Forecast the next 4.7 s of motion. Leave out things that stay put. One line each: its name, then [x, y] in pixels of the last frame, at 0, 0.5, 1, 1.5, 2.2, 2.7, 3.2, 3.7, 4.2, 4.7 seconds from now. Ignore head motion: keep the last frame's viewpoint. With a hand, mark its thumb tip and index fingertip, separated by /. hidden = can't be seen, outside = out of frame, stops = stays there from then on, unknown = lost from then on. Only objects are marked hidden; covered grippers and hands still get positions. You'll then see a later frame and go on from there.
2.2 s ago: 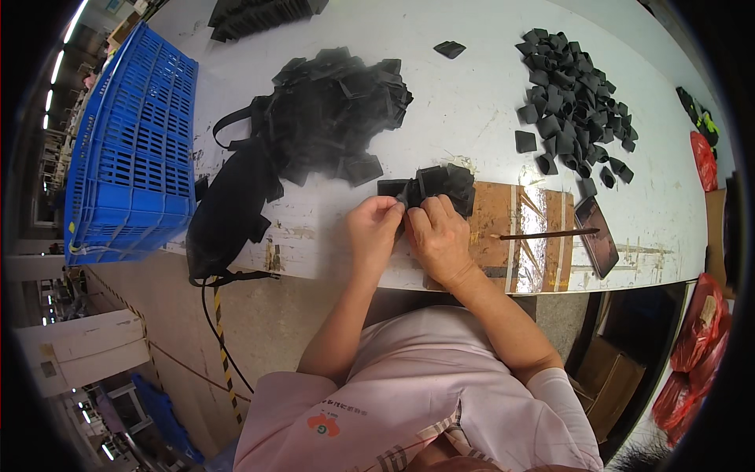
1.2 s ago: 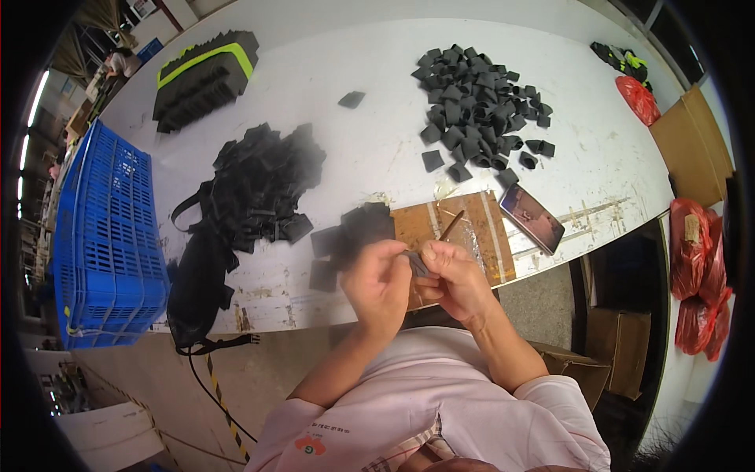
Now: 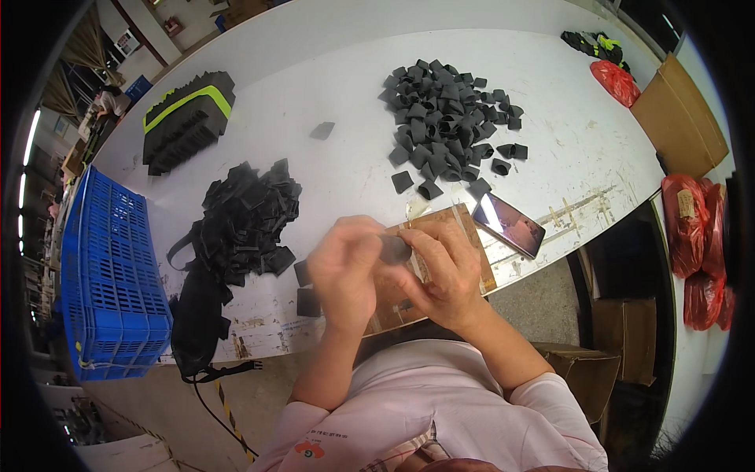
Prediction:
small black fabric sleeve: [394, 249] [391, 252] [405, 246] [403, 245] [422, 241] [443, 117] hidden hidden hidden hidden
small black fabric sleeve: [304, 273] [304, 273] [304, 273] [304, 273] [304, 273] [306, 271] [355, 290] [366, 288] [370, 287] [394, 286]
left hand: [377, 241]/[377, 237] [362, 253]/[360, 241] [394, 252]/[388, 243] [396, 256]/[391, 243] [403, 245]/[403, 243] [309, 271]/[293, 269] [346, 290]/[348, 280] [358, 289]/[358, 289] [375, 293]/[375, 297] [387, 283]/[381, 269]
right hand: [387, 267]/[405, 235] [422, 263]/[413, 257] [415, 259]/[417, 242] [415, 256]/[417, 237] [430, 259]/[419, 255] [462, 153]/[452, 174] [362, 304]/[366, 290] [381, 310]/[388, 288] [385, 299]/[382, 286] [408, 284]/[410, 284]

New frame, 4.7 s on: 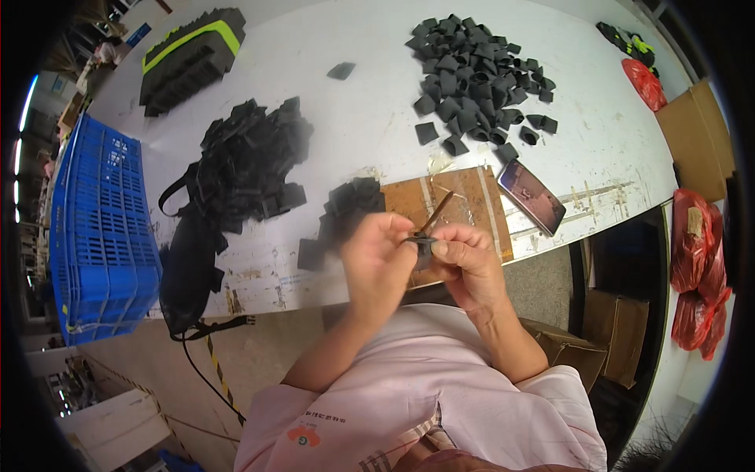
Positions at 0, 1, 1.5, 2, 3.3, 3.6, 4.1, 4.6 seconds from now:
small black fabric sleeve: [422, 247] [454, 209] [421, 202] [420, 204] [446, 184] [452, 184] [445, 190] hidden
small black fabric sleeve: [311, 255] [311, 255] [311, 255] [311, 255] [311, 255] [311, 255] [311, 255] [348, 255]
left hand: [411, 241]/[406, 225] [441, 203]/[444, 191] [382, 194]/[390, 187] [381, 199]/[390, 195] [336, 243]/[327, 226] [443, 212]/[439, 183] [425, 202]/[424, 195] [304, 260]/[295, 256]
right hand: [436, 245]/[438, 246] [426, 238]/[453, 187] [434, 208]/[443, 191] [437, 208]/[441, 198] [466, 188]/[455, 205] [475, 186]/[451, 200] [450, 202]/[450, 198] [547, 147]/[537, 138]

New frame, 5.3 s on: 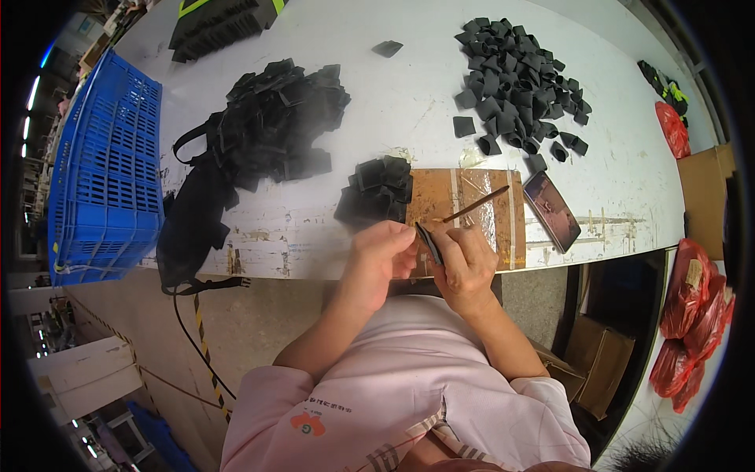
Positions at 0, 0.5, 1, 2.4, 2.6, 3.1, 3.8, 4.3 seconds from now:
small black fabric sleeve: [429, 243] [423, 253] [435, 247] [469, 192] [465, 197] [468, 188] [484, 197] [542, 81]
left hand: [406, 232]/[413, 239] [413, 240]/[415, 244] [426, 243]/[428, 240] [447, 182]/[458, 167] [450, 188]/[458, 169] [446, 172]/[458, 163] [477, 196]/[482, 189] [336, 209]/[328, 196]
right hand: [441, 253]/[438, 235] [439, 258]/[439, 240] [432, 255]/[441, 232] [489, 171]/[480, 198] [486, 182]/[476, 205] [471, 218]/[495, 189] [486, 206]/[491, 198] [555, 146]/[536, 151]

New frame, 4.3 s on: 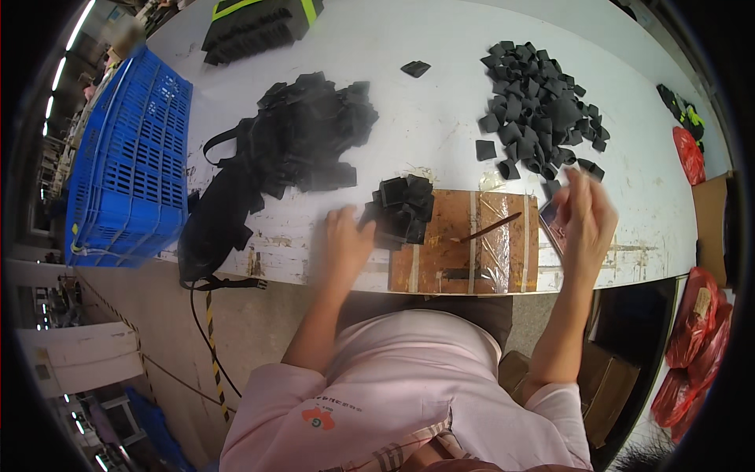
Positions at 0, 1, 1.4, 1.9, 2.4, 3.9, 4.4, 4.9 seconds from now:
small black fabric sleeve: hidden [415, 246] [419, 246] [474, 255] [493, 220] [492, 221] [500, 217] hidden
left hand: [361, 221]/[354, 207] [404, 247]/[403, 245] [407, 241]/[409, 237] [460, 246]/[462, 235] [475, 207]/[486, 189] [485, 209]/[481, 183] [490, 213]/[498, 205] [404, 243]/[388, 230]
right hand: [573, 177]/[556, 180] [420, 236]/[417, 241] [423, 249]/[428, 241] [495, 253]/[487, 260] [512, 205]/[501, 227] [503, 243]/[507, 215] [508, 239]/[512, 218] [503, 235]/[498, 239]

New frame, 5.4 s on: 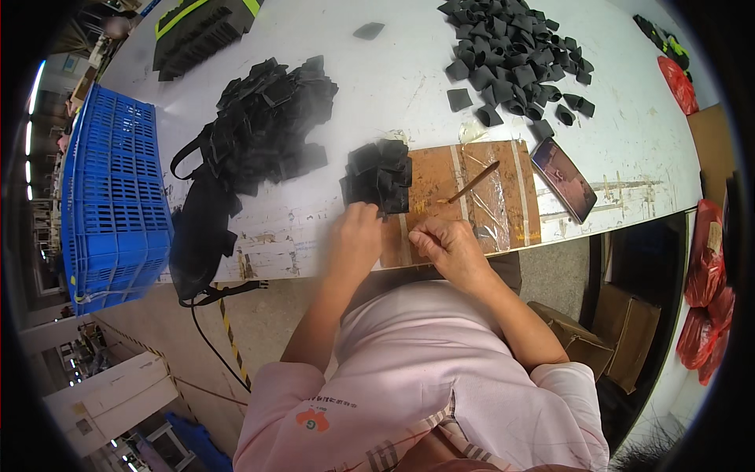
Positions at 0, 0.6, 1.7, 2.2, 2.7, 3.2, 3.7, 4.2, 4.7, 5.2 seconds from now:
small black fabric sleeve: hidden [406, 219] [469, 176] [470, 179] [453, 159] [472, 165] [463, 168] [469, 172] [480, 169] hidden
left hand: [375, 222]/[373, 210] [398, 224]/[396, 218] [438, 166]/[452, 153] [446, 161]/[447, 133] [411, 143]/[416, 137] [463, 175]/[457, 153] [459, 171]/[454, 163] [460, 175]/[458, 162] [477, 175]/[466, 177] [359, 161]/[353, 160]
right hand: [415, 236]/[420, 240] [415, 225]/[415, 209] [490, 145]/[484, 178] [481, 152]/[481, 177] [469, 187]/[488, 166] [482, 177]/[488, 169] [485, 187]/[482, 169] [478, 182]/[483, 170] [498, 180]/[497, 168] [481, 198]/[477, 186]

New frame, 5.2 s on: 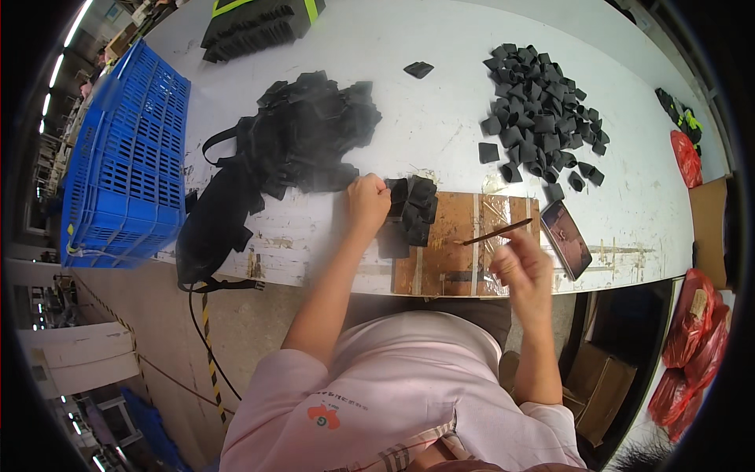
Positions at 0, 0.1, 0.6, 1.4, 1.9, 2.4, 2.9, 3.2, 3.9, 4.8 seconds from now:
small black fabric sleeve: hidden hidden [426, 217] [413, 230] [429, 235] [480, 249] [492, 214] [494, 218] [495, 213] [510, 224]
left hand: [386, 189]/[380, 187] [386, 189]/[381, 186] [400, 228]/[400, 222] [400, 222]/[401, 220] [416, 233]/[416, 225] [462, 243]/[466, 227] [480, 199]/[487, 191] [474, 200]/[485, 191] [466, 183]/[472, 181] [502, 228]/[484, 217]
right hand: [500, 244]/[496, 234] [481, 252]/[485, 238] [434, 223]/[429, 233] [418, 233]/[423, 235] [434, 244]/[441, 232] [494, 248]/[486, 262] [513, 197]/[501, 215] [512, 198]/[502, 222] [498, 230]/[524, 206] [506, 242]/[520, 219]

